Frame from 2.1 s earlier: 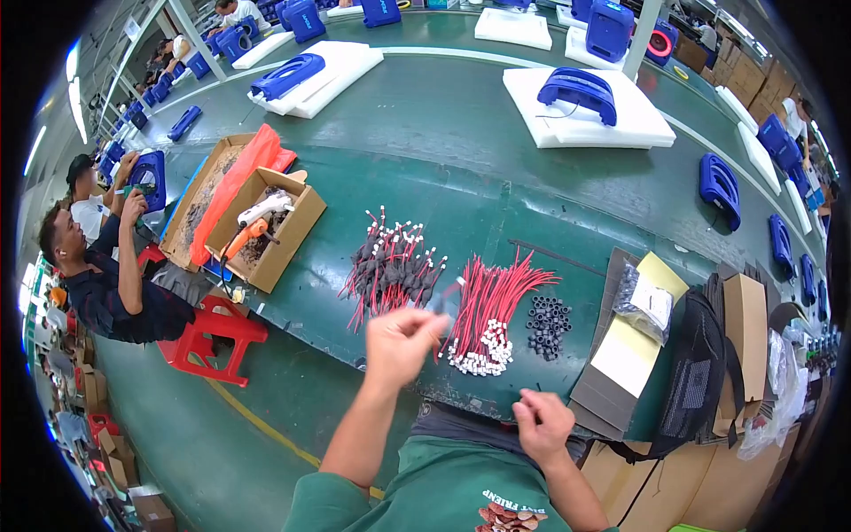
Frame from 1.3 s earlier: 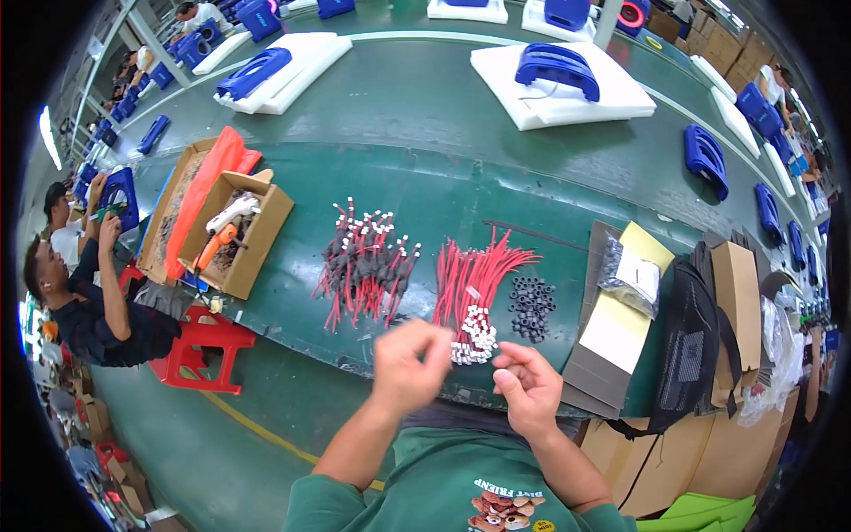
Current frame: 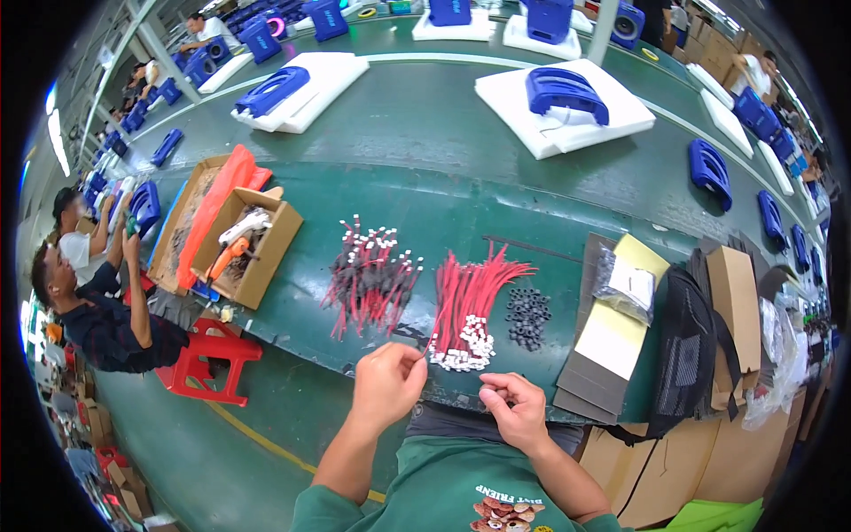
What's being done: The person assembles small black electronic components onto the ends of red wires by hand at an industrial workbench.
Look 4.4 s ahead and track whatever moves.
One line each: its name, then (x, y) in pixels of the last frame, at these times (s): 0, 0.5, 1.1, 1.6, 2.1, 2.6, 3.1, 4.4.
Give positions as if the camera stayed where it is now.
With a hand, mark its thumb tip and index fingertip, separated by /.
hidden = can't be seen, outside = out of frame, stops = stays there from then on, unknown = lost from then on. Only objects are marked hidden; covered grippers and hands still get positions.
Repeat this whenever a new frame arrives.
red wire with white connector: (427, 350) (583, 386) (576, 414) (572, 401) (572, 396) (580, 409) (587, 394) (582, 375)
small black ferrite ring: hidden hidden hidden (574, 362) (570, 367) (572, 384) (573, 400) (569, 378)
left hand: (423, 361)/(417, 359) (537, 330)/(535, 325) (549, 301)/(552, 297) (565, 359)/(571, 352) (560, 367)/(568, 353) (578, 406)/(585, 400) (567, 391)/(576, 390) (561, 375)/(567, 371)
right hand: (484, 391)/(484, 375) (592, 373)/(576, 359) (584, 397)/(574, 378) (566, 402)/(558, 401) (573, 393)/(562, 392) (594, 389)/(594, 380) (625, 388)/(620, 378) (572, 394)/(582, 390)

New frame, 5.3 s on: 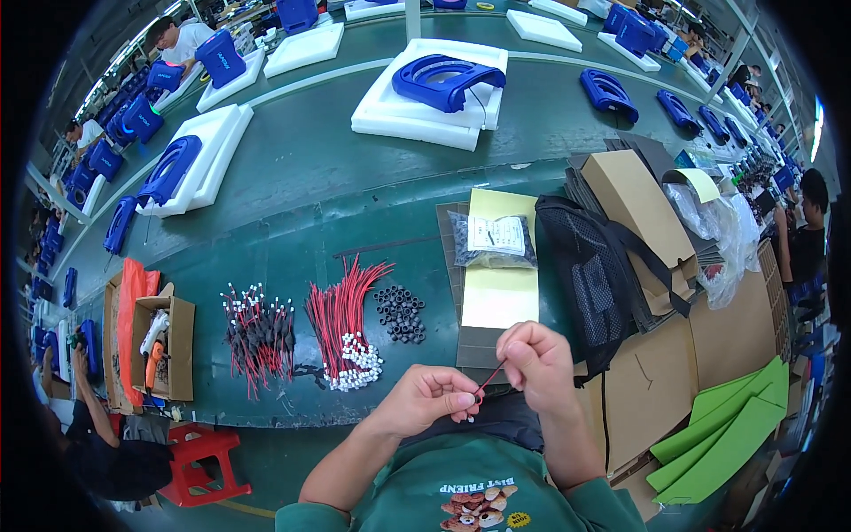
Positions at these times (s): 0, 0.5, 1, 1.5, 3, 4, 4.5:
red wire with white connector: (489, 378) (488, 386) (490, 390) (520, 339) (460, 367) (489, 371) (461, 351)
small black ferrite ring: (477, 396) (479, 395) (483, 401) (512, 326) (462, 368) (464, 361) (465, 357)
left hand: (470, 393)/(480, 389) (470, 390)/(481, 390) (477, 397)/(480, 398) (448, 357)/(455, 335) (453, 355)/(467, 349) (480, 363)/(491, 350) (463, 353)/(477, 358)
right hand: (503, 350)/(499, 358) (510, 342)/(504, 351) (506, 351)/(490, 351) (534, 371)/(527, 360) (463, 386)/(454, 386) (469, 373)/(470, 369) (487, 365)/(485, 363)

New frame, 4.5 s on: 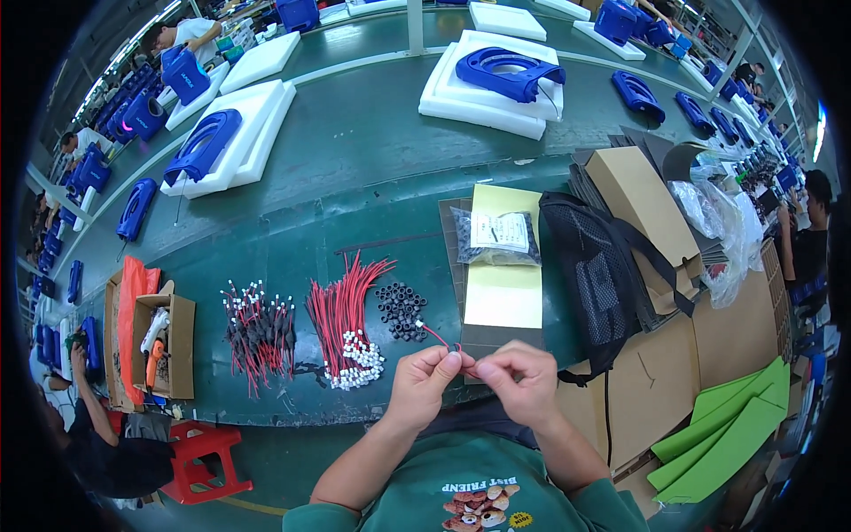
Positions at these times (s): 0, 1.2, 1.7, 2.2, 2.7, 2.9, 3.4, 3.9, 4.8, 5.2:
red wire with white connector: (455, 351) (463, 355) (474, 361) (468, 366) (474, 357) (470, 362) stops
small black ferrite ring: (459, 358) (467, 357) (475, 363) (469, 370) hidden hidden hidden hidden hidden hidden
dark gray adhesive foam piece: hidden (510, 332) (497, 372) (487, 367) (486, 372) (482, 376) (476, 369) (473, 373) (469, 364) (467, 366)
left hand: (456, 354)/(471, 359) (468, 361)/(479, 365) (473, 371)/(484, 359) (463, 376)/(477, 374) (462, 366)/(470, 360) (467, 372)/(471, 366) (471, 369)/(476, 365) (468, 369)/(479, 370) (466, 363)/(467, 353) (458, 361)/(470, 357)
right hand: (481, 366)/(479, 364) (518, 316)/(520, 320) (497, 362)/(502, 358) (485, 369)/(491, 344) (497, 367)/(496, 363) (492, 372)/(492, 364) (488, 369)/(488, 360) (483, 369)/(482, 360) (483, 365)/(480, 353) (476, 366)/(473, 350)

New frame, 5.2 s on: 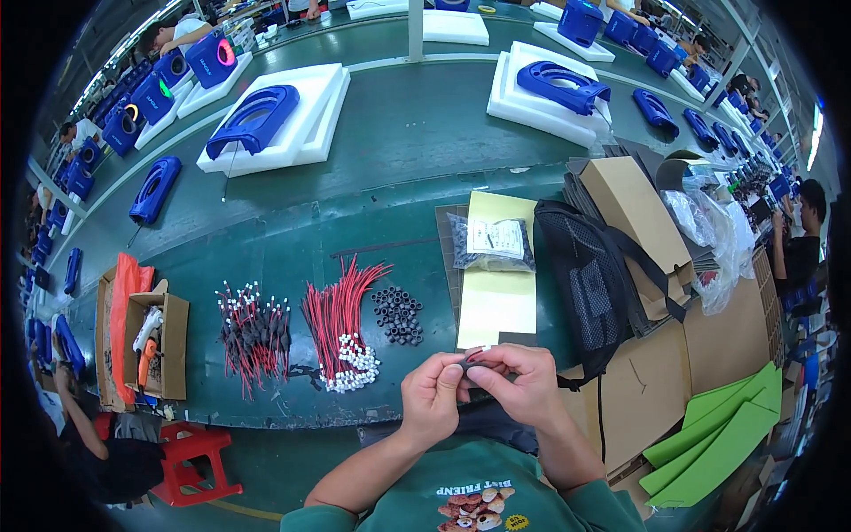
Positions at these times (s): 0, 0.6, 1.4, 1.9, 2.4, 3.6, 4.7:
red wire with white connector: (467, 363) (468, 363) (478, 376) (483, 374) (432, 361) (228, 354) (268, 342)
dark gray adhesive foam piece: (467, 368) (468, 368) (474, 381) (479, 378) (431, 364) hidden hidden
left hand: (458, 364)/(470, 360) (463, 369)/(463, 365) (465, 383)/(473, 397) (481, 383)/(477, 385) (422, 367)/(432, 378) (228, 354)/(229, 354) (277, 341)/(266, 341)
right hand: (476, 369)/(473, 352) (478, 367)/(475, 353) (478, 380)/(472, 369) (483, 370)/(486, 377) (470, 367)/(460, 371) (419, 393)/(421, 390) (417, 392)/(420, 387)

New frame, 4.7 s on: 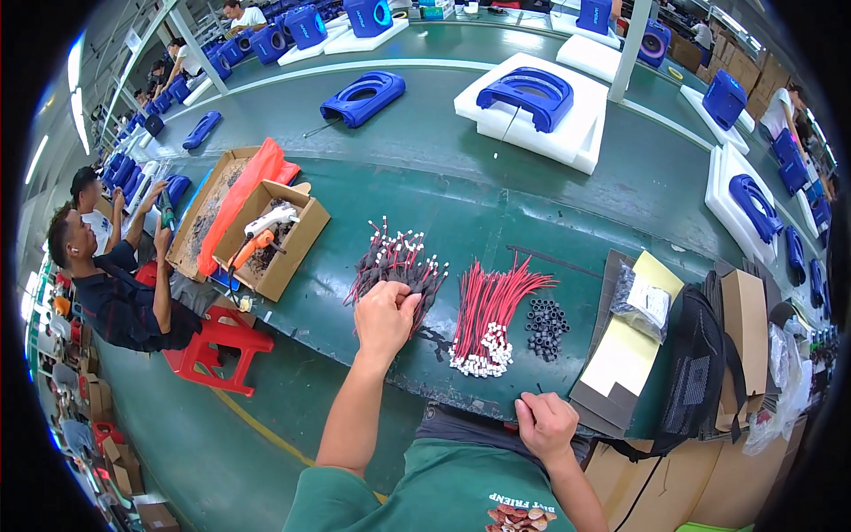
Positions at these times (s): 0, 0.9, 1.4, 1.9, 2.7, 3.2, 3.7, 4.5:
red wire with white connector: hidden (486, 325) (477, 340) (516, 395) (561, 392) (553, 404) (549, 408) (562, 418)
left hand: (416, 296)/(406, 290) (498, 327)/(482, 324) (471, 338)/(459, 340) (507, 410)/(498, 413) (551, 405)/(567, 385) (485, 314)/(503, 312) (519, 329)/(516, 323) (552, 371)/(560, 366)

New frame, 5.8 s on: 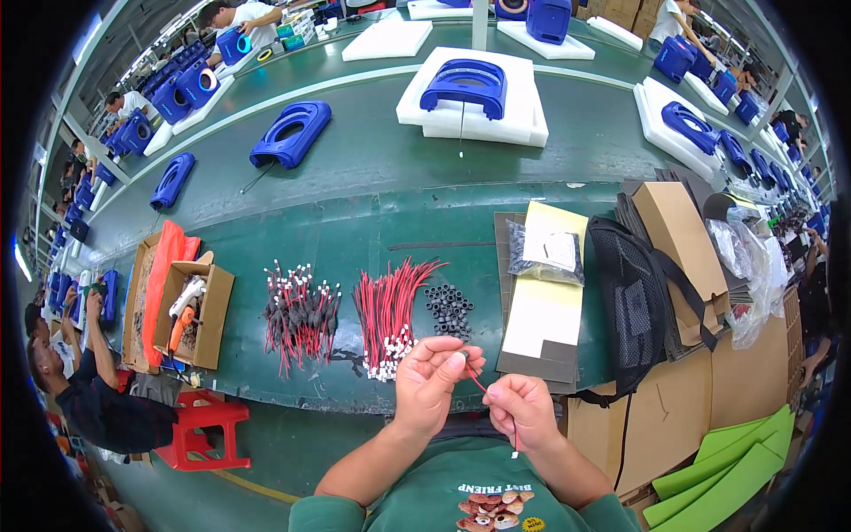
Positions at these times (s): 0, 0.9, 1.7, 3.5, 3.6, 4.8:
red wire with white connector: (491, 398) (486, 393) (494, 410) (497, 368) stops
small black ferrite ring: (464, 355) (457, 355) hidden (484, 371) stops
left hand: (458, 357)/(458, 340) (449, 355)/(453, 338) (497, 391)/(507, 391) (470, 364)/(475, 369) (472, 364)/(475, 369) (481, 374)/(491, 369)
right hand: (495, 385)/(489, 399) (489, 384)/(484, 396) (503, 382)/(500, 369) (504, 391)/(512, 392) (502, 392)/(511, 392) (494, 390)/(497, 383)

